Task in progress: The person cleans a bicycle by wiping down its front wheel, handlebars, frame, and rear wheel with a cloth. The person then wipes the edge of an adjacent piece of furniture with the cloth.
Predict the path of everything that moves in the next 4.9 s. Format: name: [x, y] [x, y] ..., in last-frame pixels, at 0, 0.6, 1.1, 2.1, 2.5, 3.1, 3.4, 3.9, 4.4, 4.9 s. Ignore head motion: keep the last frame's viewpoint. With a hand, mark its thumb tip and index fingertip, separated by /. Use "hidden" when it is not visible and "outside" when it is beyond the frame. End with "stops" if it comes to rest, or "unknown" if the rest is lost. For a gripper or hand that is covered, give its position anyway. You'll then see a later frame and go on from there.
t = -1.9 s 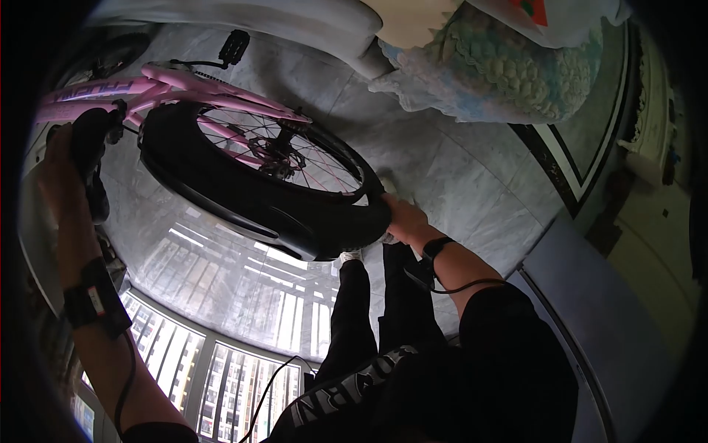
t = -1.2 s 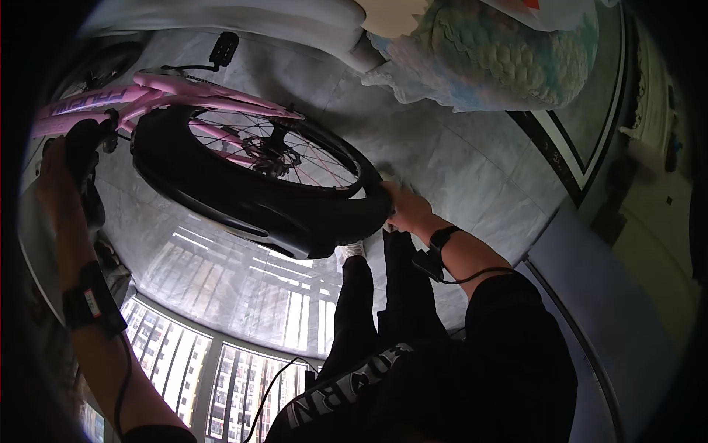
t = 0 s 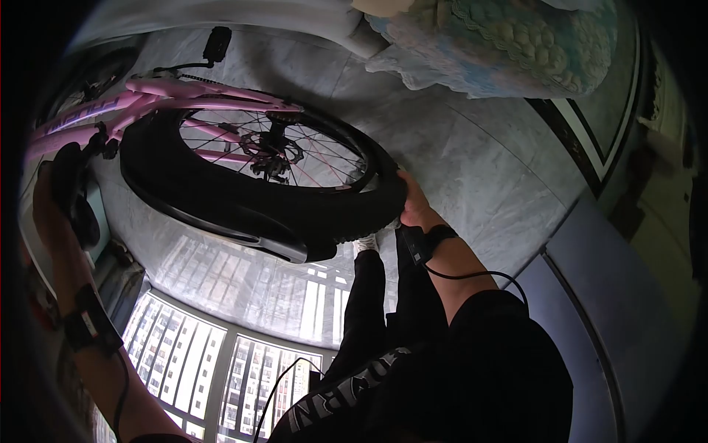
gray cleaning cloth: hidden hidden hidden [389, 222] [388, 223] [401, 286] [340, 237] [399, 172] [132, 183] [291, 280]
left hand: [50, 173]/[56, 168] [53, 171]/[61, 166] [49, 175]/[58, 170] [45, 169]/[59, 166] [42, 174]/[56, 173] [52, 164]/[52, 160] [54, 164]/[52, 161] [56, 166]/[52, 168] [53, 175]/[50, 170] [48, 181]/[44, 176]
right hand: [398, 170]/[380, 176] [398, 174]/[381, 181] [392, 179]/[380, 175] [385, 176]/[375, 169] [387, 174]/[375, 177] [411, 274]/[388, 263] [329, 204]/[327, 203] [393, 137]/[408, 141] [178, 208]/[191, 192] [256, 248]/[310, 214]

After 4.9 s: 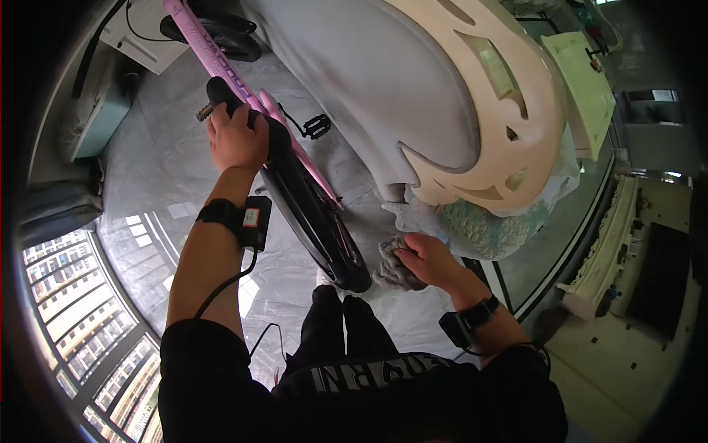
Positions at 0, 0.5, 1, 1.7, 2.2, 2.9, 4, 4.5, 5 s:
gray cleaning cloth: [398, 264] [385, 272] [375, 281] outside [499, 16] [505, 127] outside [523, 50] [558, 139]
left hand: [257, 119]/[246, 105] [350, 262]/[339, 220] [368, 271]/[392, 271] [600, 64]/outside [554, 38]/outside [488, 174]/[460, 142] outside [527, 31]/outside [554, 130]/[574, 100]
right hand: [399, 253]/[411, 252] [427, 292]/[413, 276] [560, 124]/[580, 82] [554, 100]/[552, 75] [545, 98]/[544, 82] [543, 128]/[559, 81] [545, 133]/[562, 83] [552, 140]/[565, 87] [556, 172]/[570, 87]

